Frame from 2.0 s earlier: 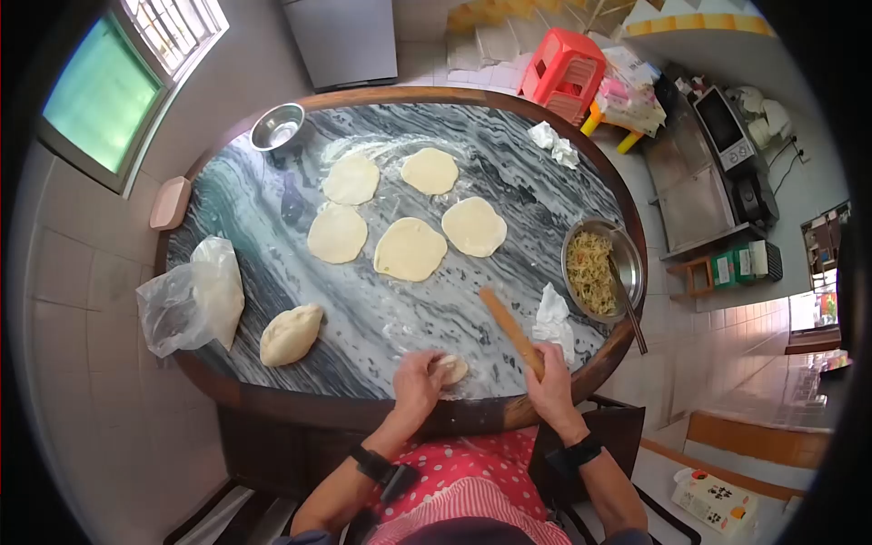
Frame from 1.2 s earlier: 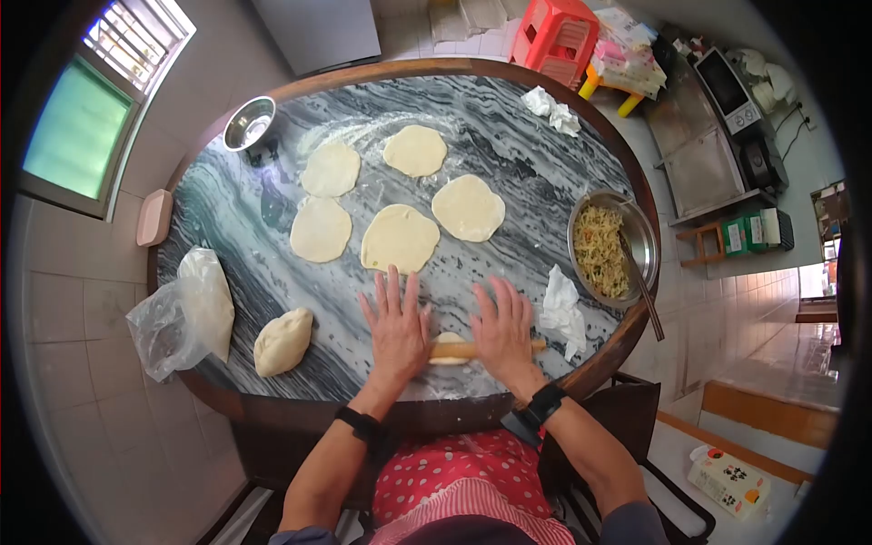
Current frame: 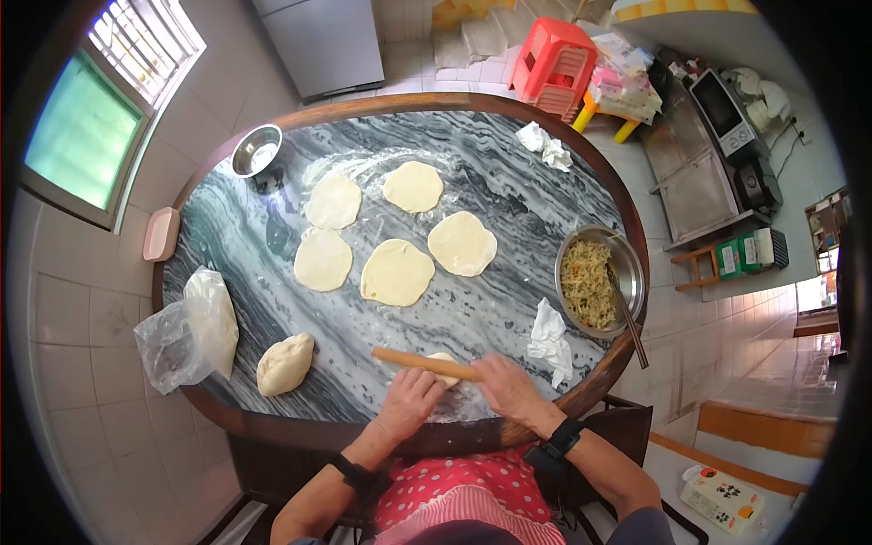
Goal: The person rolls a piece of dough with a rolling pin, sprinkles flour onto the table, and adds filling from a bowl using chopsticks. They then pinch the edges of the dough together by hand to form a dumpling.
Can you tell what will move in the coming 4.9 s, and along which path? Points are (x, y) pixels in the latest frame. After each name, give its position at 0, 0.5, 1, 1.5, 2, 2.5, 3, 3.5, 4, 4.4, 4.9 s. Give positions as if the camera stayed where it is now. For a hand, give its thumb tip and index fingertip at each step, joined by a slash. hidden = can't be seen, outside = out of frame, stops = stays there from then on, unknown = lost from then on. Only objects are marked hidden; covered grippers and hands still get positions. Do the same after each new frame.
wooden rolling pin: (447, 368) (499, 341) (457, 382) (458, 371) (454, 349) (448, 354) (482, 345) (464, 361) (449, 382) (453, 355) (456, 344)
small dough piece / round wrapper: (440, 369) (441, 375) (437, 367) (437, 367) (437, 367) (437, 360) (471, 369) (433, 370) stops
left hand: (434, 399)/(444, 381) (418, 404)/(433, 389) (420, 368)/(403, 334) (415, 349)/(400, 312) (402, 319)/(391, 284) (424, 388)/(440, 363) (456, 385)/(465, 370) (410, 376)/(412, 365) (410, 349)/(397, 315) (411, 306)/(398, 271) (392, 289)/(382, 261)
right hand: (480, 386)/(474, 364) (509, 384)/(512, 368) (477, 384)/(476, 356) (469, 354)/(473, 316) (465, 315)/(471, 280) (482, 366)/(472, 340) (510, 374)/(503, 376) (496, 388)/(500, 366) (476, 385)/(480, 355) (486, 333)/(491, 298) (481, 314)/(491, 282)

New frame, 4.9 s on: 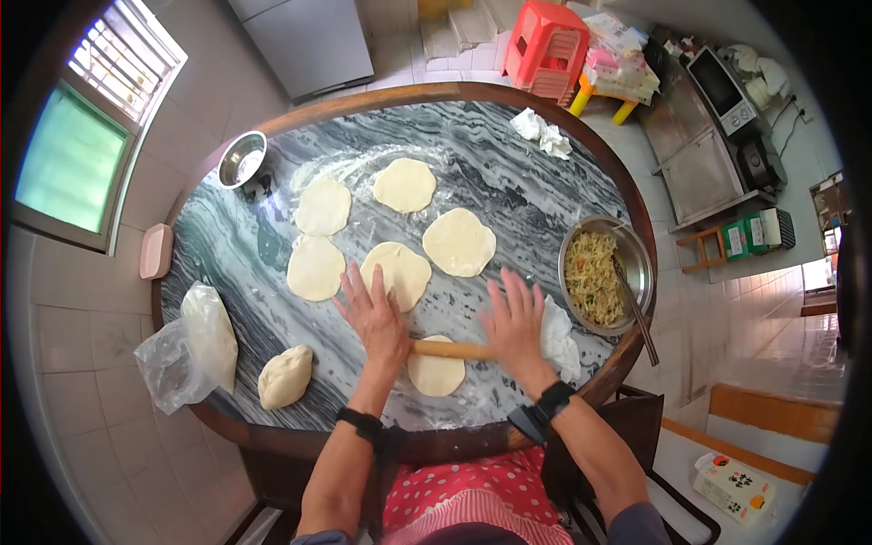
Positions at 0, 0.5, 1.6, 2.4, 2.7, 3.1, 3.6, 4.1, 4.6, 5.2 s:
wooden rolling pin: (456, 350) (458, 349) (515, 349) (514, 372) (516, 364) (515, 369) (524, 372) (471, 366) (442, 370) (435, 342)
small dough piece / round wrapper: (436, 367) (436, 367) (435, 362) (437, 367) (437, 368) (439, 371) (465, 389) (418, 366) stops
left hand: (388, 296)/(375, 267) (405, 326)/(386, 293) (431, 346)/(424, 333) (441, 358)/(439, 340) (436, 359)/(437, 349) (440, 361)/(437, 354) (450, 371)/(453, 371) (370, 376)/(362, 359) (388, 358)/(366, 329) (376, 328)/(352, 304)
right hand: (482, 317)/(491, 284) (457, 348)/(458, 313) (520, 370)/(507, 370) (524, 386)/(514, 371) (518, 381)/(514, 361) (513, 378)/(506, 369) (526, 376)/(514, 373) (489, 385)/(490, 357) (452, 373)/(441, 352) (437, 315)/(430, 279)

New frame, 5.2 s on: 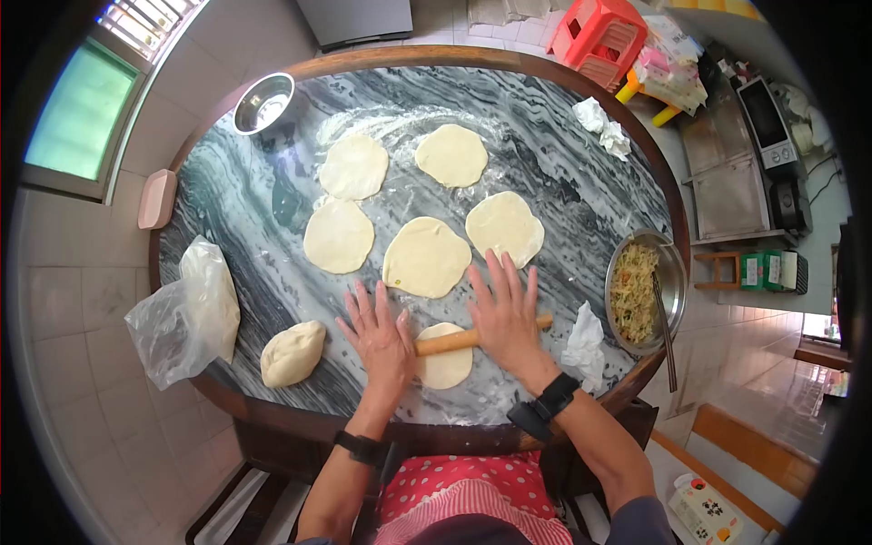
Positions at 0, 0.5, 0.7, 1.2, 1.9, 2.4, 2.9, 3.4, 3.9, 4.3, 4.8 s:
wooden rolling pin: (467, 338) (466, 334) (462, 320) (458, 319) (524, 327) (546, 351) (551, 364) (487, 423) (506, 393) (504, 384) (508, 377)
small dough piece / round wrapper: (441, 356) (441, 356) (441, 356) (441, 356) (441, 352) (447, 359) (477, 404) stops
left hand: (402, 313)/(377, 283) (401, 312)/(382, 280) (388, 285)/(369, 251) (387, 332)/(380, 311) (437, 325)/(430, 319) (450, 350)/(441, 338) (453, 406)/(450, 402) (448, 395)/(447, 361) (464, 340)/(456, 302) (463, 331)/(455, 293) (464, 317)/(458, 279)
right hand: (473, 309)/(473, 269) (467, 308)/(467, 268) (463, 283)/(466, 242) (482, 331)/(483, 292) (538, 373)/(548, 352) (549, 397)/(558, 381) (553, 413)/(562, 396) (514, 442)/(515, 424) (539, 371)/(551, 344) (537, 362)/(551, 334) (544, 343)/(555, 318)

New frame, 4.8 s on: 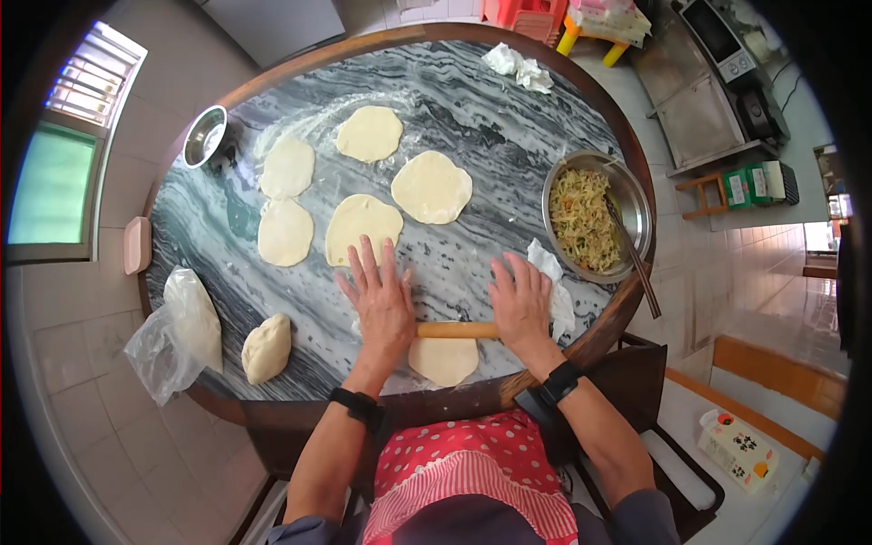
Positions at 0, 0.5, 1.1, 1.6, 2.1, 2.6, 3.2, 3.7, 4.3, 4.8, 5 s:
wooden rolling pin: (461, 330) (457, 330) (479, 247) (491, 299) (476, 308) (454, 311) (451, 306) (423, 347) (424, 326) (424, 316) (422, 312)
small dough piece / round wrapper: (443, 354) (443, 354) (446, 345) (448, 351) (427, 330) (430, 332) (426, 332) (411, 340) stops
left hand: (403, 278)/(386, 242) (425, 383)/(426, 357) (444, 398)/(446, 356) (444, 333)/(440, 317) (399, 322)/(396, 319) (415, 343)/(408, 305) (404, 346)/(391, 310) (357, 370)/(340, 354) (367, 305)/(339, 274) unknown
right hand: (495, 289)/(497, 260) (501, 345)/(498, 321) (516, 299)/(522, 280) (523, 346)/(529, 330) (511, 353)/(518, 335) (496, 351)/(502, 332) (490, 345)/(497, 325) (480, 360)/(471, 339) (468, 310)/(466, 282) (463, 283)/(462, 255) (459, 282)/(457, 253)

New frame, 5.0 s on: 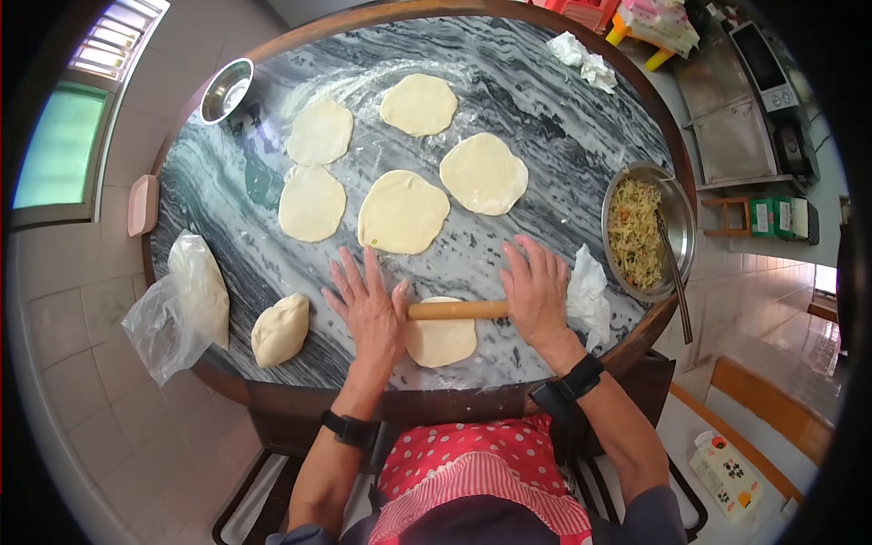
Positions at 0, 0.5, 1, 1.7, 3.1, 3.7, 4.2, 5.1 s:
wooden rolling pin: (462, 309) (457, 308) (454, 297) (453, 337) (435, 280) (491, 311) (433, 327) (422, 332)
small dough piece / round wrapper: (440, 334) (440, 334) (440, 334) (440, 334) (439, 332) (461, 350) (392, 327) (407, 328)
left hand: (397, 289)/(365, 253) (466, 406)/(444, 352) (466, 414)/(444, 365) (509, 414)/(484, 366) (425, 331)/(406, 305) (453, 350)/(462, 332) (360, 358)/(366, 351) (367, 335)/(331, 310)
right hand: (504, 281)/(508, 250) (453, 307)/(451, 275) (434, 312)/(426, 287) (440, 369)/(416, 353) (458, 291)/(443, 272) (487, 340)/(484, 318) (431, 337)/(425, 328) (424, 339)/(404, 320)

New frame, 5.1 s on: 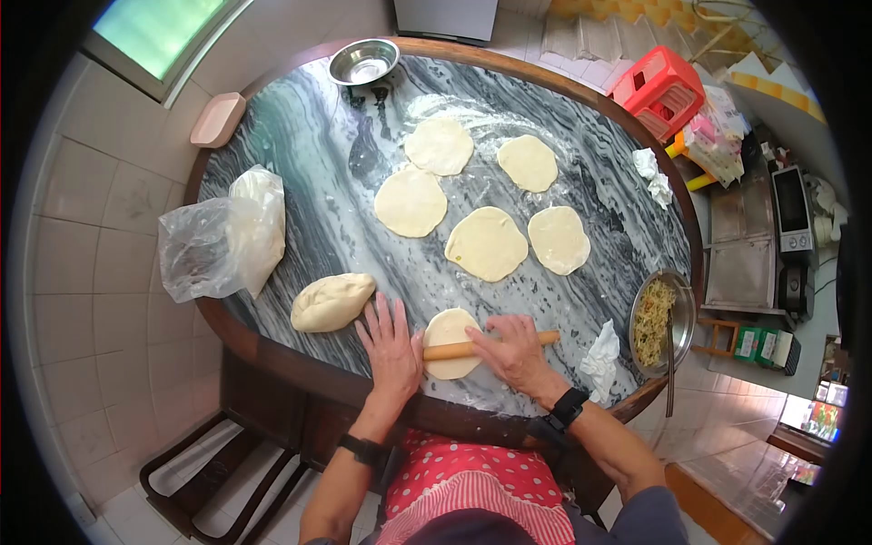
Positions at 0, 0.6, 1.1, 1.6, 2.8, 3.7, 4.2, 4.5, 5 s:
wooden rolling pin: (476, 347) (475, 336) (477, 323) (481, 316) (463, 368) (514, 369) (497, 347) (500, 375) (554, 385)
small dough piece / round wrapper: (452, 343) (452, 343) (452, 343) (452, 343) (452, 343) (454, 343) (461, 353) (466, 385) (502, 366)
left hand: (419, 336)/(396, 302) (419, 328)/(408, 297) (449, 366)/(425, 318) (463, 351)/(435, 275) (424, 361)/(455, 316) (450, 319)/(465, 299) (467, 334)/(472, 330) (470, 379)/(484, 378) (438, 334)/(447, 320)
right hand: (476, 354)/(470, 332) (476, 346)/(469, 320) (475, 333)/(472, 301) (477, 327)/(476, 294) (450, 384)/(477, 364) (500, 379)/(514, 374) (484, 365)/(497, 354) (475, 393)/(476, 381) (539, 395)/(560, 388)

